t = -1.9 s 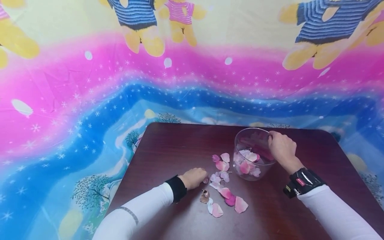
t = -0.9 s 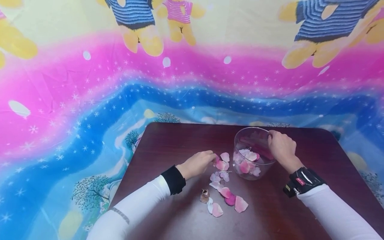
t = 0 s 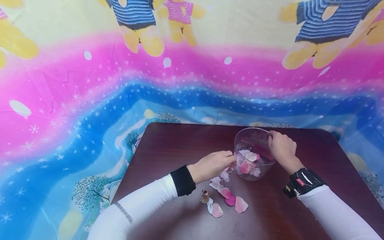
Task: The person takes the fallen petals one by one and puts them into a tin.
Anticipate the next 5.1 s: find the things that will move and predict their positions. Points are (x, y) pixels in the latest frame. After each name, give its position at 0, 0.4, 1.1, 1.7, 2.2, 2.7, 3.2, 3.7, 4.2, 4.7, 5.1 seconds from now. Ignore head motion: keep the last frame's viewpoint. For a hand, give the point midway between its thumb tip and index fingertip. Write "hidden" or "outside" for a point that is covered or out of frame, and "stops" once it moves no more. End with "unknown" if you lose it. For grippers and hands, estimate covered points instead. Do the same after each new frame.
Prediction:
small pink petal: (233, 164) (243, 160) (255, 148) hidden hidden hidden hidden hidden hidden hidden hidden
left hand: (233, 168) (241, 164) (252, 149) unknown

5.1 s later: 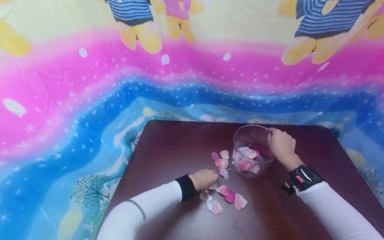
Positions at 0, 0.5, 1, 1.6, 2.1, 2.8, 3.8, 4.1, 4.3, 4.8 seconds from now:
pale lilac blossom petal: (218, 180) (219, 172) (222, 159) (223, 148) (234, 144) (247, 140) hidden hidden hidden hidden
left hand: (216, 184) (216, 174) (217, 164) (221, 157) (231, 156) (247, 151) (262, 152) (260, 155) unknown

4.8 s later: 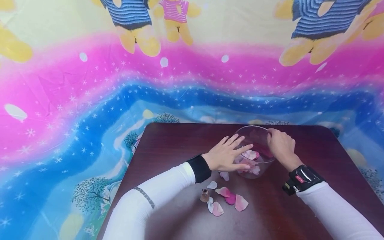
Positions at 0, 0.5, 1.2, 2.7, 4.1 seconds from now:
brown withered petal: (205, 195) (205, 195) (205, 195) (206, 198) (215, 181)

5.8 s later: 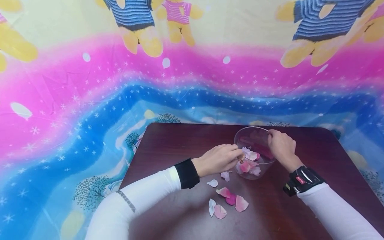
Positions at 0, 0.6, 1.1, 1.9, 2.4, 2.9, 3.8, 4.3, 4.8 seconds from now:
brown withered petal: (241, 159) (253, 151) hidden hidden hidden hidden hidden hidden hidden
left hand: (240, 160) (252, 151) (261, 151) unknown

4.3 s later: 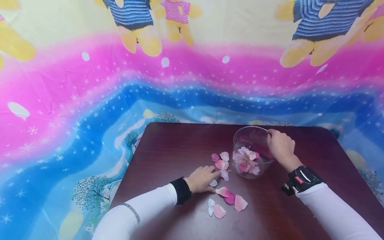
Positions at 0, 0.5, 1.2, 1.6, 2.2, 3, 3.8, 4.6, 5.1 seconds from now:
small white petal: (213, 183) (214, 183) (216, 182) hidden hidden (248, 146) hidden hidden hidden
left hand: (219, 183) (214, 186) (216, 182) (223, 168) (238, 154) (250, 146) (241, 141) (223, 153) (227, 161)

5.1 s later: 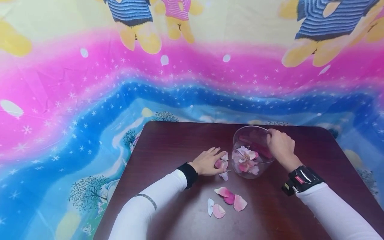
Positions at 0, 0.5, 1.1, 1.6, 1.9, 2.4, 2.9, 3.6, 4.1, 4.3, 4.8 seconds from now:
pink and cream petal: (221, 164) (222, 165) (220, 161) (221, 154) (222, 153) (222, 149) (233, 145) (259, 147) hidden hidden hidden
left hand: (226, 161) (222, 168) (217, 169) (221, 159) (220, 153) (221, 148) (231, 145) (258, 149) unknown

